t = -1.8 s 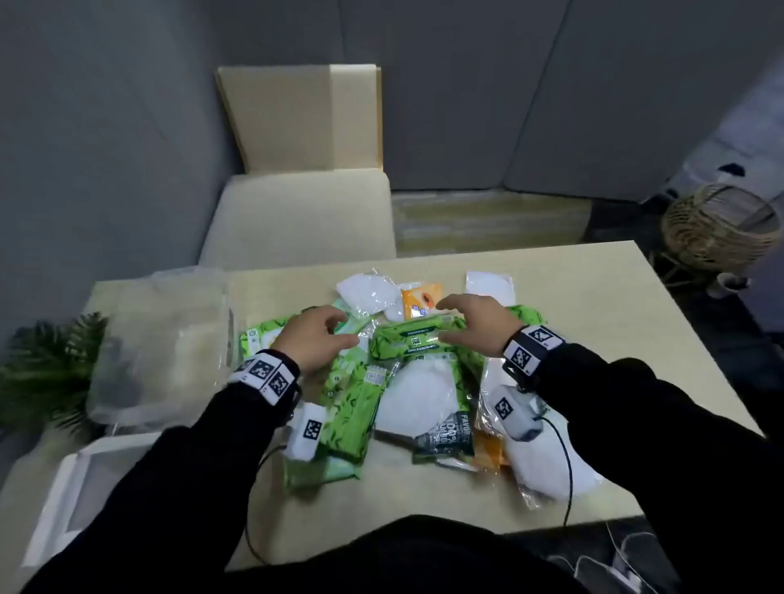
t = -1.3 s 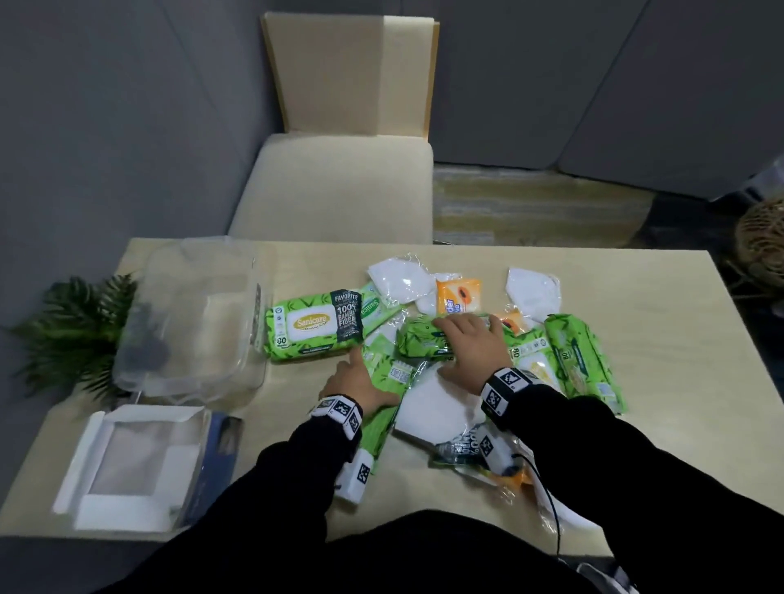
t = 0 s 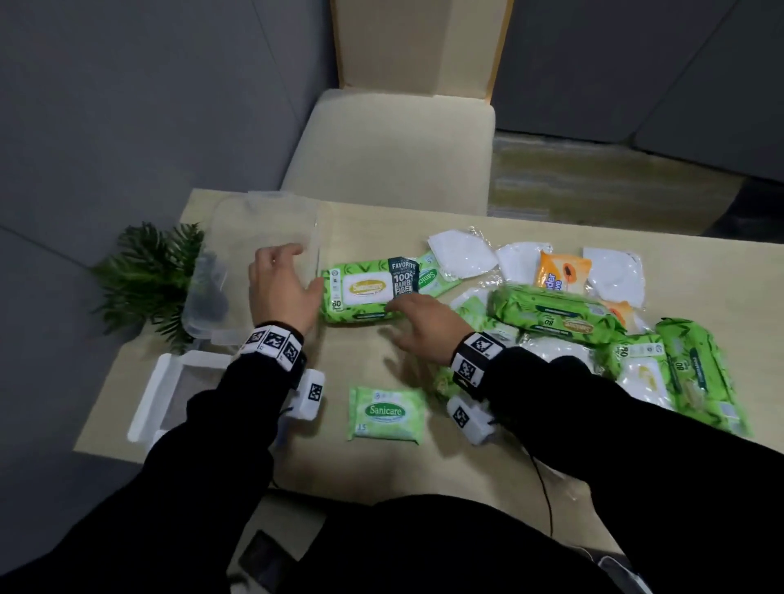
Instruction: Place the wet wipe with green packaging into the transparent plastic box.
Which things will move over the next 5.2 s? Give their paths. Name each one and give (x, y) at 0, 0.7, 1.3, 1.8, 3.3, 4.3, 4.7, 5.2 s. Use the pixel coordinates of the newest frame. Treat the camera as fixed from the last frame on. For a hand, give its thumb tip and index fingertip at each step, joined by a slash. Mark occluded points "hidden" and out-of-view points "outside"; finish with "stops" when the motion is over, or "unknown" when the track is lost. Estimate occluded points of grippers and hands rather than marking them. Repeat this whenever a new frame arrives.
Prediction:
transparent plastic box: (254, 263) (270, 253) (338, 246) (381, 313) (369, 315) stops
large green wet wipe pack: (370, 290) (375, 275) (477, 253) (518, 256) (534, 342) stops
large green wet wipe pack: (554, 315) (554, 315) (554, 315) hidden (567, 310) (537, 251) (372, 286) (366, 329)
left hand: (316, 281)/(302, 255) (304, 299)/(306, 280) (308, 299)/(335, 280) (319, 342)/(352, 338) (542, 324)/(517, 280) (484, 236)/(478, 225) (344, 274)/(346, 273) (337, 325)/(334, 312)
right hand: (390, 334)/(389, 308) (376, 317)/(392, 259) (466, 289)/(502, 253) (507, 273)/(535, 247) (598, 328)/(593, 301) (577, 221)/(583, 213) (412, 285)/(424, 259) (394, 332)/(411, 309)

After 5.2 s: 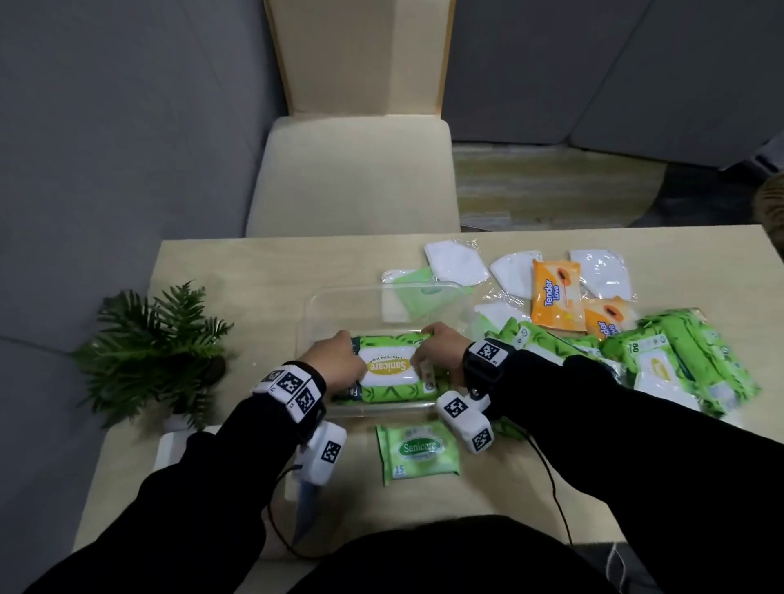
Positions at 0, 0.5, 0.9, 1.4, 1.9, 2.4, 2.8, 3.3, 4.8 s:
transparent plastic box: (382, 347) (382, 347) (380, 379) (383, 360) (378, 361) (383, 356) stops
large green wet wipe pack: (387, 367) (387, 372) (382, 395) (385, 378) (377, 377) (394, 343) (429, 333) (434, 316) (442, 310)
left hand: (357, 368)/(348, 354) (368, 355)/(375, 331) (368, 364)/(365, 358) (377, 344)/(374, 330) (367, 336)/(368, 325) (373, 355)/(362, 328) (425, 343)/(415, 336) (440, 350)/(432, 343) (659, 348)/(622, 332)
right hand: (416, 365)/(423, 336) (417, 348)/(408, 342) (415, 355)/(411, 353) (419, 329)/(425, 331) (406, 364)/(419, 370) (377, 336)/(405, 300) (399, 290)/(416, 283) (443, 309)/(442, 304) (680, 376)/(721, 334)

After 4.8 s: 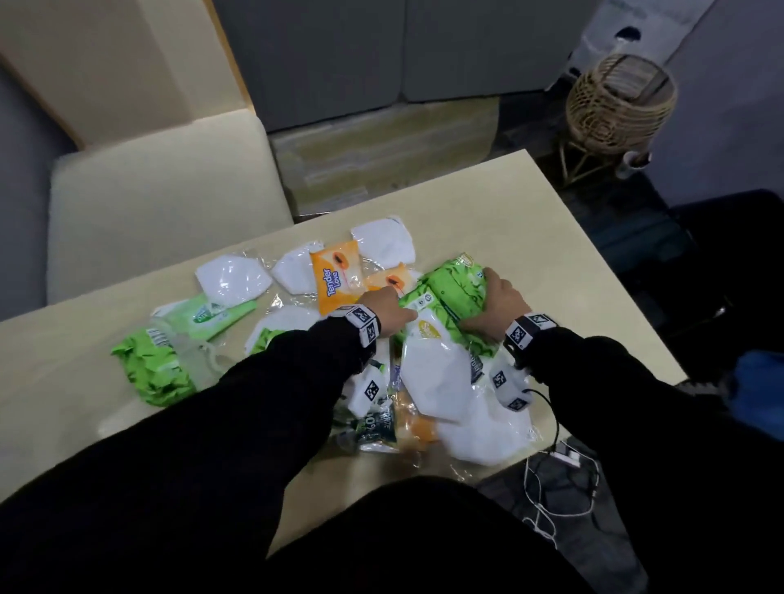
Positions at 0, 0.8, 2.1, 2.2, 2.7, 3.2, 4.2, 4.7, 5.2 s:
large green wet wipe pack: (153, 365) (153, 365) hidden hidden hidden hidden hidden (163, 357) (171, 362)
large green wet wipe pack: (426, 321) (397, 293) (55, 388) outside (17, 421) (70, 410) (98, 396) (92, 392) (79, 407)
large green wet wipe pack: (463, 294) (452, 281) (98, 358) (22, 357) (23, 400) (87, 396) (111, 388) (121, 379) (114, 388)
left hand: (416, 311)/(395, 302) (402, 282)/(372, 278) (46, 371)/(48, 322) outside (40, 458)/outside (106, 459)/(38, 387) (130, 438)/(84, 384) (128, 401)/(69, 377) (99, 389)/(47, 374)
right hand: (456, 326)/(487, 273) (436, 312)/(474, 252) (118, 388)/(110, 308) (48, 396)/(56, 296) (74, 452)/(61, 347) (132, 436)/(91, 352) (156, 425)/(100, 360) (152, 411)/(149, 310) (139, 352)/(165, 298)

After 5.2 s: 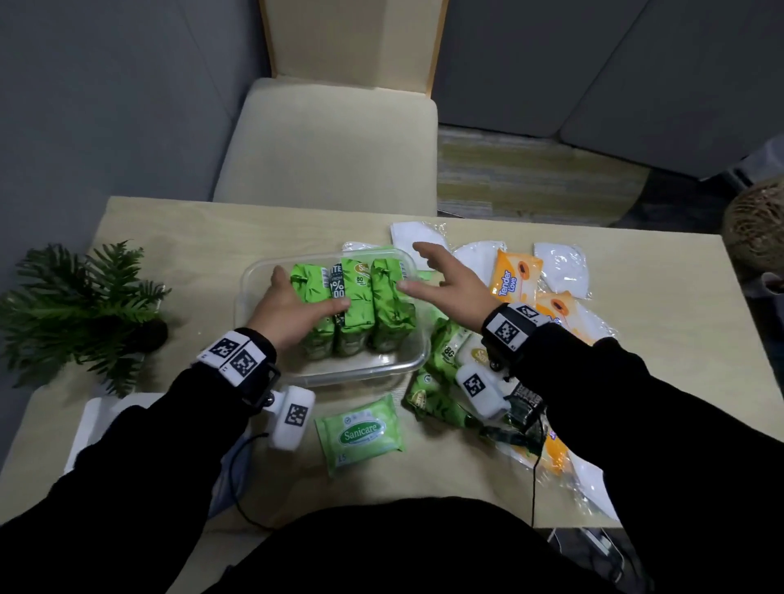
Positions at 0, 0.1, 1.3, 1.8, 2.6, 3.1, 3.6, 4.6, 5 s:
large green wet wipe pack: (475, 365) (475, 365) (563, 348) (585, 373) hidden hidden (604, 335) stops
large green wet wipe pack: (391, 301) (391, 301) (391, 301) (391, 301) (391, 301) (391, 301) (390, 284) stops
large green wet wipe pack: (435, 398) (435, 398) (435, 398) (448, 371) (362, 260) (240, 269) (240, 258) (267, 299) (256, 302)
left hand: (357, 300)/(287, 267) (347, 290)/(285, 244) (471, 329)/(463, 301) (496, 376)/(465, 311) (386, 265)/(352, 196) (245, 282)/(194, 169) (262, 272)/(211, 253) (274, 338)/(257, 315) (294, 358)/(295, 266)
right hand: (398, 283)/(414, 244) (429, 277)/(438, 259) (572, 370)/(585, 332) (553, 330)/(554, 295) (393, 246)/(373, 217) (253, 282)/(253, 238) (322, 347)/(318, 266) (323, 343)/(316, 264) (320, 345)/(319, 253)

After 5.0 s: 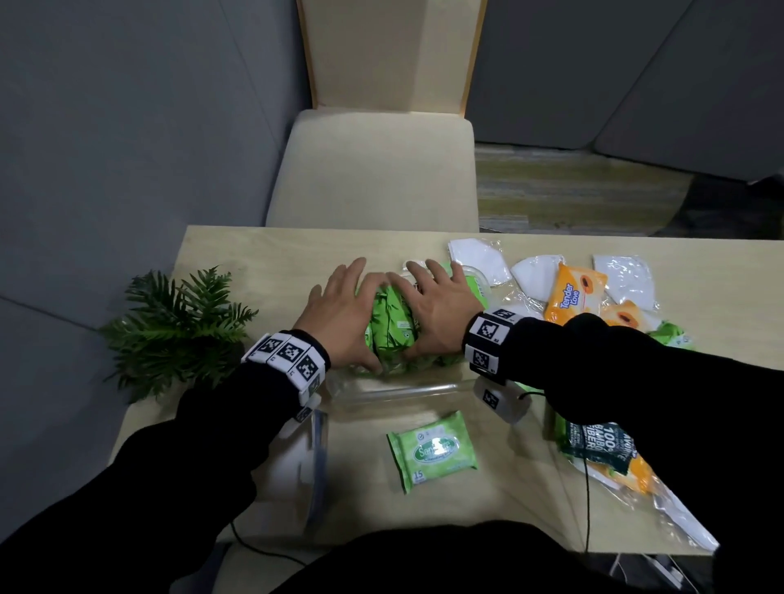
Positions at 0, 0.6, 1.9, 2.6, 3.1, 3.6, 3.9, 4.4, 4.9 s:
large green wet wipe pack: (472, 298) hidden (524, 321) stops
large green wet wipe pack: (343, 321) (364, 310) (399, 313) stops
large green wet wipe pack: (390, 321) (412, 321) (441, 318) stops
large green wet wipe pack: (429, 321) (450, 320) (483, 322) stops
large green wet wipe pack: (595, 431) (595, 431) (602, 402) (634, 352) (479, 361) (473, 367) (468, 372) (462, 378) (451, 382)
left hand: (379, 374)/(376, 286) (403, 362)/(403, 272) (608, 409)/(567, 370) (653, 367)/(602, 343) (444, 397)/(447, 330) (441, 388)/(454, 330) (425, 392)/(440, 344) (438, 374)/(440, 368) (399, 377)/(403, 383)
right hand: (401, 361)/(396, 272) (442, 371)/(420, 279) (600, 398)/(611, 336) (658, 332)/(650, 285) (515, 391)/(504, 323) (495, 384)/(498, 344) (489, 394)/(497, 357) (483, 376)/(488, 375) (486, 372)/(464, 377)

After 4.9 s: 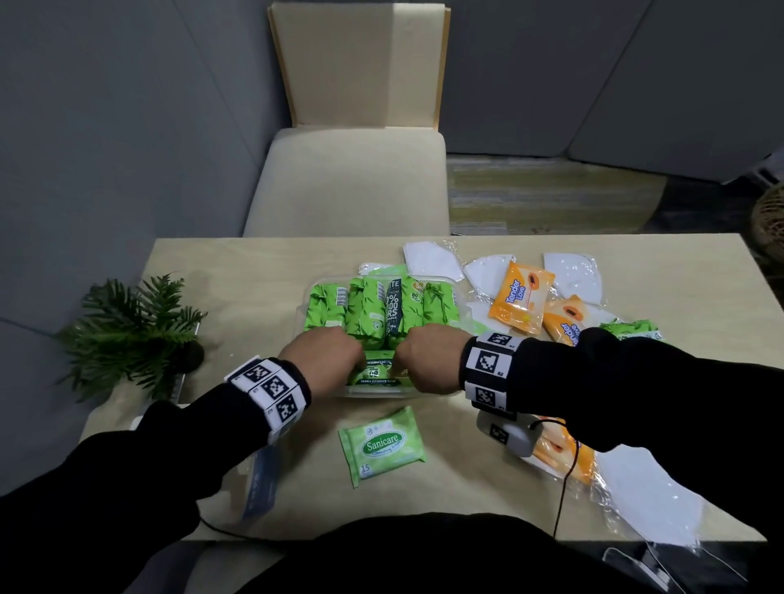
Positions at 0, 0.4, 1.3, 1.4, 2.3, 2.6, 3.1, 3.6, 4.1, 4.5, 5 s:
large green wet wipe pack: (631, 332) (631, 332) (631, 332) (631, 332) (645, 348) (615, 324) (383, 337) (370, 359) (374, 352) (374, 291) (383, 294)
left hand: (334, 369)/(338, 375) (334, 379)/(343, 383) (429, 303)/(452, 296) (478, 307)/(489, 301) (571, 372)/(559, 354) (596, 325)/(560, 262) (352, 359)/(344, 321) (358, 371)/(363, 342) (348, 381)/(356, 334) (347, 280)/(334, 269) (374, 344)/(370, 260)
right hand: (417, 363)/(401, 369) (402, 370)/(410, 371) (520, 301)/(506, 301) (580, 303)/(571, 297) (630, 358)/(645, 342) (580, 333)/(569, 295) (421, 358)/(411, 319) (399, 362)/(396, 339) (403, 359)/(399, 329) (409, 285)/(417, 254) (412, 325)/(412, 258)

